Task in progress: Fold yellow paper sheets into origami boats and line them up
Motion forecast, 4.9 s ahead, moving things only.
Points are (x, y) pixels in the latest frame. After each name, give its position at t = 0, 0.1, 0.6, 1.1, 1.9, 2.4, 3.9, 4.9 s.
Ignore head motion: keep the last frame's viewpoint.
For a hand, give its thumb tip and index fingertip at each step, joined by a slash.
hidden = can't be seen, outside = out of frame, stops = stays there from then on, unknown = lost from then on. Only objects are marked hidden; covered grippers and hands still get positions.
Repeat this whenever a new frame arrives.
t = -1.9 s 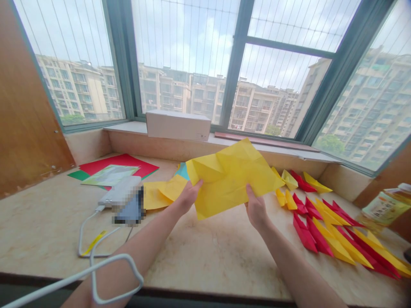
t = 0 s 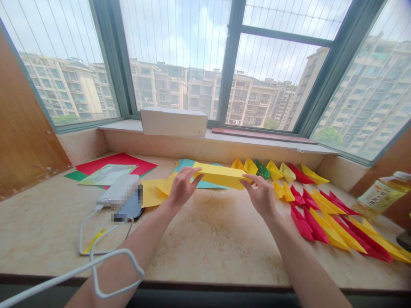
yellow paper sheet: (220, 175) (220, 176) (223, 164) (222, 167) (225, 182) (226, 189) (219, 164) (226, 193)
left hand: (204, 178)/(202, 170) (205, 178)/(203, 170) (201, 173)/(203, 170) (201, 170)/(201, 162) (217, 188)/(220, 180) (217, 186)/(218, 178) (215, 186)/(216, 182) (207, 174)/(215, 175)
right hand: (243, 181)/(243, 177) (243, 181)/(243, 176) (246, 179)/(243, 177) (244, 181)/(244, 172) (234, 189)/(223, 184) (234, 185)/(222, 189) (228, 188)/(230, 173) (237, 192)/(238, 192)

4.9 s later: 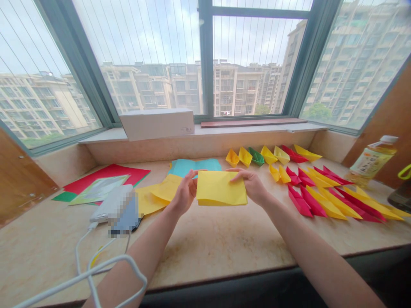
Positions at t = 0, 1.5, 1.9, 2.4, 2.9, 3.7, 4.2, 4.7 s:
yellow paper sheet: (221, 187) (217, 187) (216, 186) (214, 178) (216, 186) (215, 185) (212, 174) (215, 190)
left hand: (198, 172)/(207, 171) (205, 178)/(201, 189) (201, 173)/(203, 181) (201, 173)/(203, 168) (200, 173)/(202, 168) (197, 174)/(197, 172) (188, 168)/(193, 167) (193, 170)/(197, 174)
right hand: (232, 185)/(233, 184) (230, 177)/(228, 186) (229, 177)/(227, 188) (235, 175)/(222, 183) (232, 173)/(226, 166) (230, 175)/(227, 175) (235, 175)/(230, 172) (236, 176)/(235, 178)

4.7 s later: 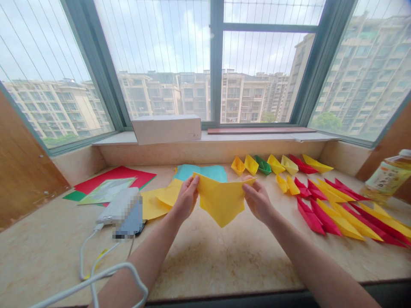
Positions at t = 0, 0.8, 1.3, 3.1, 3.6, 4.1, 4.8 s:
yellow paper sheet: (222, 198) (218, 178) (213, 173) (220, 217) (222, 216) (221, 216) (218, 211)
left hand: (200, 176)/(204, 181) (205, 177)/(216, 176) (208, 181)/(213, 172) (221, 209)/(226, 209) (219, 211)/(222, 197) (220, 211)/(223, 196) (222, 197)/(222, 203)
right hand: (243, 185)/(242, 186) (233, 199)/(221, 198) (230, 198)/(222, 193) (226, 211)/(221, 199) (227, 207)/(221, 196) (226, 211)/(222, 195) (228, 200)/(218, 188)

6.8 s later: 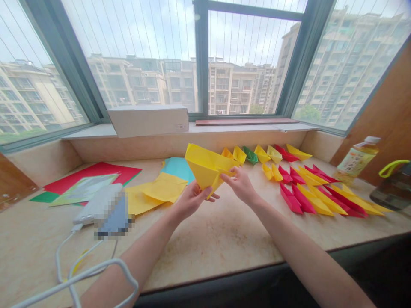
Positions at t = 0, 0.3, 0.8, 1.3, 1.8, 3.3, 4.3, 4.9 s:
yellow paper sheet: (208, 166) (208, 170) (209, 174) (210, 174) (210, 174) (199, 173) (200, 177) (197, 170)
left hand: (214, 189)/(216, 183) (218, 190)/(215, 186) (208, 186)/(208, 184) (208, 184)/(207, 184) (206, 183)/(205, 182) (195, 172)/(200, 170) (191, 170)/(185, 164) (187, 171)/(184, 163)
right hand: (221, 174)/(226, 175) (220, 177)/(224, 177) (218, 185)/(221, 172) (217, 186)/(221, 171) (215, 183)/(218, 176) (217, 185)/(205, 173) (217, 183)/(218, 164) (217, 184)/(213, 186)

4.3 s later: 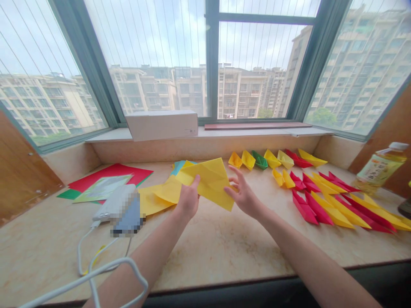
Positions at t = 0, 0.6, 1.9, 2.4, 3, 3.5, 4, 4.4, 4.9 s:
yellow paper sheet: (209, 180) (207, 173) (224, 180) (225, 186) (228, 182) (227, 198) (224, 190) (225, 189) (220, 189)
left hand: (201, 173)/(196, 167) (198, 174)/(194, 166) (226, 194)/(224, 195) (225, 199)/(225, 201) (211, 192)/(225, 178) (227, 195)/(220, 175) (221, 192)/(226, 178) (221, 193)/(225, 178) (218, 191)/(222, 178)
right hand: (227, 187)/(228, 168) (226, 188)/(222, 189) (232, 179)/(223, 186) (249, 167)/(241, 169) (242, 171)/(237, 163) (231, 181)/(237, 163) (231, 181)/(232, 170) (232, 181)/(235, 175) (226, 196)/(222, 191)

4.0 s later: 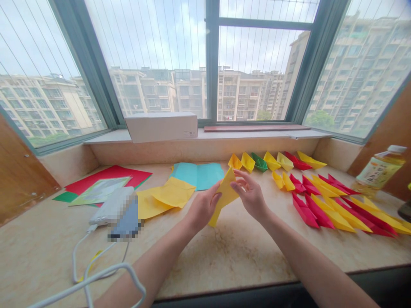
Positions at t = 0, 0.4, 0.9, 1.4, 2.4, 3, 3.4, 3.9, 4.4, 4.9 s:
yellow paper sheet: (224, 193) (225, 192) (220, 192) (219, 190) (224, 198) (224, 202) (239, 187) (240, 186) (237, 186) (231, 187)
left hand: (221, 194)/(226, 181) (221, 196)/(225, 181) (218, 194)/(222, 180) (220, 196)/(225, 192) (219, 196)/(221, 197) (220, 194)/(220, 196) (216, 195)/(223, 184) (215, 194)/(223, 187) (212, 197)/(224, 188) (215, 195)/(224, 184)
right hand: (231, 184)/(232, 172) (233, 184)/(235, 178) (226, 199)/(222, 194) (224, 197)/(216, 194) (230, 194)/(225, 192) (233, 184)/(232, 190) (254, 167)/(252, 174) (251, 170)/(249, 174) (250, 176)/(248, 170) (246, 177)/(242, 172)

